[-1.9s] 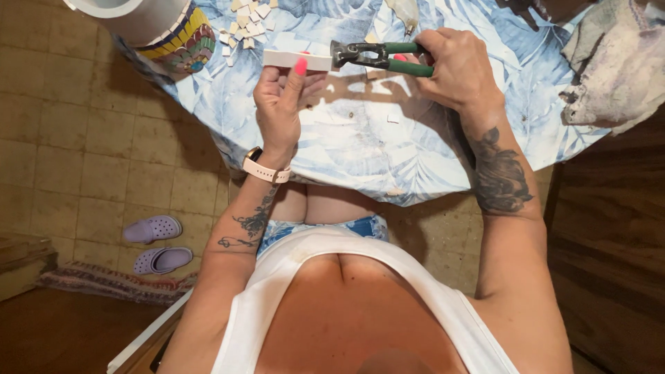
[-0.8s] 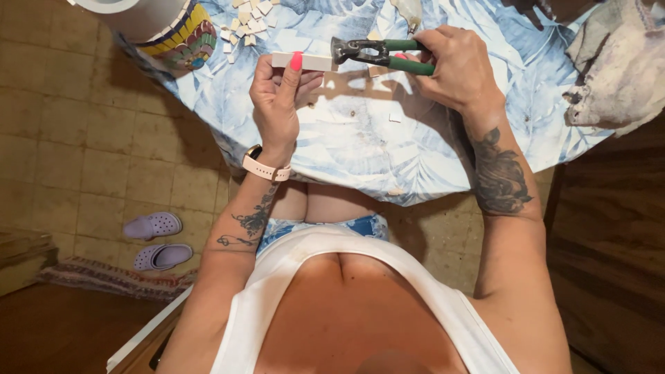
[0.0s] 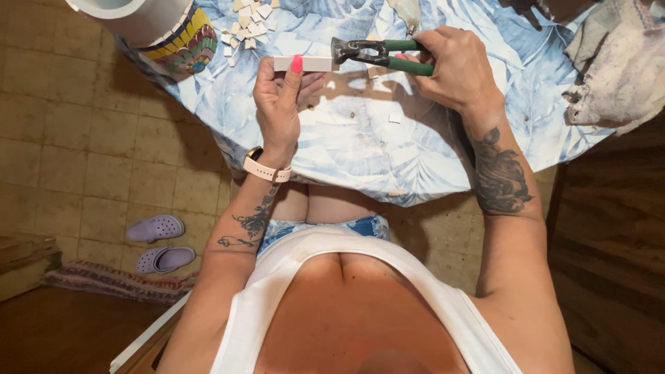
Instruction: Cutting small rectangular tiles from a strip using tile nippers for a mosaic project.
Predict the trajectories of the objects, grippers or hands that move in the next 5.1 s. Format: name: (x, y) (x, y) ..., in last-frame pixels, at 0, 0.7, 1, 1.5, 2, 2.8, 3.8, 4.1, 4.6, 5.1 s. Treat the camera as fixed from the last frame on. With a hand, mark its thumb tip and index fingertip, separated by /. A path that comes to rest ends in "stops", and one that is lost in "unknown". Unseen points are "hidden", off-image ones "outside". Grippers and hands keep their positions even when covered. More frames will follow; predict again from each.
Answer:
right hand: (413, 61)/(415, 51) (408, 62)/(414, 52) (414, 63)/(419, 58) (399, 55)/(433, 65) (402, 59)/(413, 48) (418, 65)/(418, 57) (405, 57)/(414, 49) (402, 61)/(410, 46) (401, 62)/(414, 58) (414, 62)/(417, 56)

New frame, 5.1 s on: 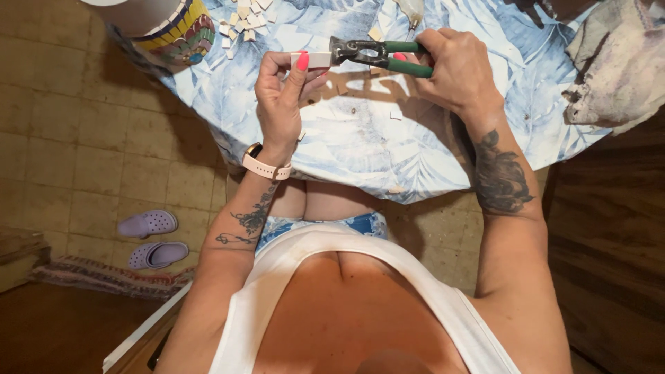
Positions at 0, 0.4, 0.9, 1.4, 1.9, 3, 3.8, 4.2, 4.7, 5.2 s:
white tile strip: (311, 60) (313, 63) (314, 64) (315, 63) (316, 64) (316, 65) (323, 68) (322, 69) (327, 67) (328, 67)
left hand: (303, 61)/(301, 63) (307, 64)/(305, 65) (309, 62)/(307, 64) (310, 62)/(307, 63) (311, 63)/(309, 64) (306, 64)/(308, 63) (317, 66)/(319, 62) (317, 66)/(319, 62) (322, 68)/(325, 66) (322, 67)/(325, 65)
right hand: (418, 58)/(421, 52) (405, 57)/(416, 47) (403, 57)/(411, 40) (401, 57)/(411, 42) (402, 59)/(411, 48) (405, 57)/(419, 47) (399, 61)/(412, 49) (398, 51)/(434, 58) (401, 61)/(412, 47) (399, 62)/(413, 47)

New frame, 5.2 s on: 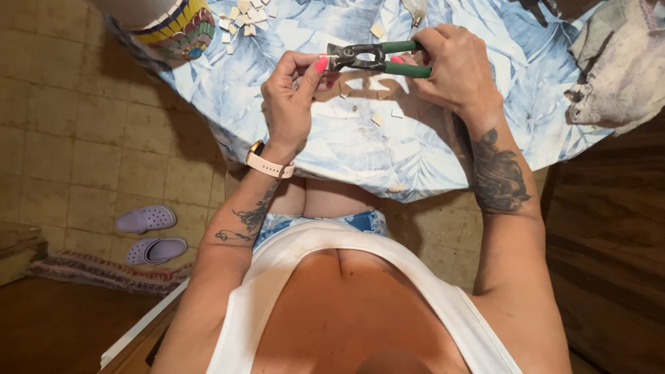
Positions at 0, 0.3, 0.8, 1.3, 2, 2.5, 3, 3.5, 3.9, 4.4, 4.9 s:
green-handled tile nippers: (372, 57) (373, 59) (375, 60) (381, 52) (387, 32) (388, 29) (387, 30) (396, 54) (413, 48) (391, 86) (385, 114)
white tile strip: (327, 62) (327, 64) (326, 65) (326, 64) (318, 67) (330, 70) (318, 65) (345, 63) (369, 64) (373, 66) hidden
left hand: (321, 62)/(325, 61) (323, 65)/(325, 61) (321, 66)/(325, 64) (321, 65)/(322, 65) (313, 63)/(318, 63) (322, 67)/(319, 64) (321, 68)/(315, 66) (349, 68)/(341, 62) (369, 67)/(374, 55) (370, 82)/(368, 71) (374, 104)/(375, 95)
right hand: (400, 58)/(414, 43) (402, 59)/(424, 57) (408, 61)/(428, 62) (415, 48)/(439, 54) (421, 37)/(446, 37) (433, 44)/(442, 39) (427, 40)/(442, 44) (377, 83)/(406, 70) (375, 84)/(395, 49) (382, 76)/(392, 72) (405, 98)/(392, 93)

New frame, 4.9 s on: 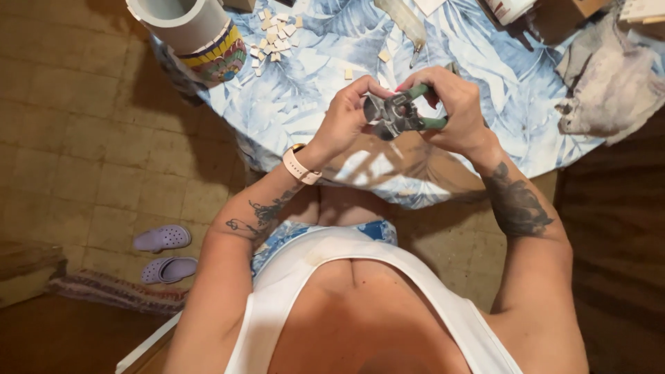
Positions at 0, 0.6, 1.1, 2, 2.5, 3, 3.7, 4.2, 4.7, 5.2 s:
green-handled tile nippers: (399, 113) (421, 187) (465, 197) (461, 209) (461, 212) (462, 215) (463, 219) stops
white tile strip: hidden hidden hidden (438, 186) (436, 189) (437, 193) (439, 197) (436, 200) stops
left hand: (389, 109)/(390, 100) (412, 166)/(412, 178) (429, 169)/(412, 184) (436, 181)/(417, 191) (435, 185)/(417, 195) (434, 189)/(416, 198) (436, 194)/(418, 201) (436, 197)/(417, 206) stops
right hand: (416, 100)/(405, 95) (417, 173)/(429, 166) (483, 217)/(483, 222) (480, 225)/(485, 226) (482, 225)/(493, 237) (490, 241)/(488, 236) (489, 240)/(489, 235) (486, 236)/(488, 235) (484, 237)/(486, 239) (483, 243)/(480, 239)

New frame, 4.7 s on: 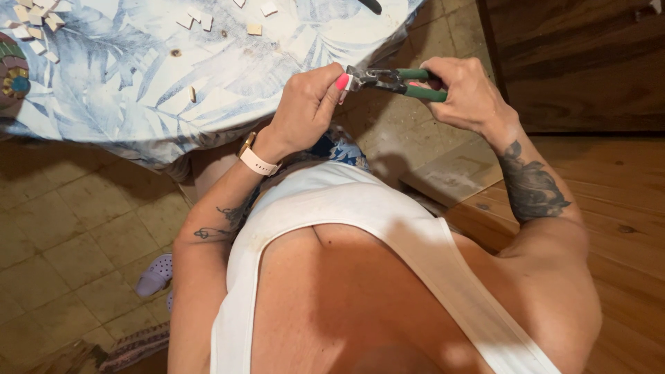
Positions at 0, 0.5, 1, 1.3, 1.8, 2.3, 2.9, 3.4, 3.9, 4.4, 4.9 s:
right hand: (422, 85)/(425, 86) (425, 92)/(420, 90) (419, 95)/(419, 94) (412, 88)/(428, 94) (414, 90)/(418, 90) (416, 97)/(418, 90) (412, 93)/(421, 97) (412, 95)/(419, 96) (410, 96)/(420, 101) (408, 95)/(421, 99) (416, 100)/(414, 98)

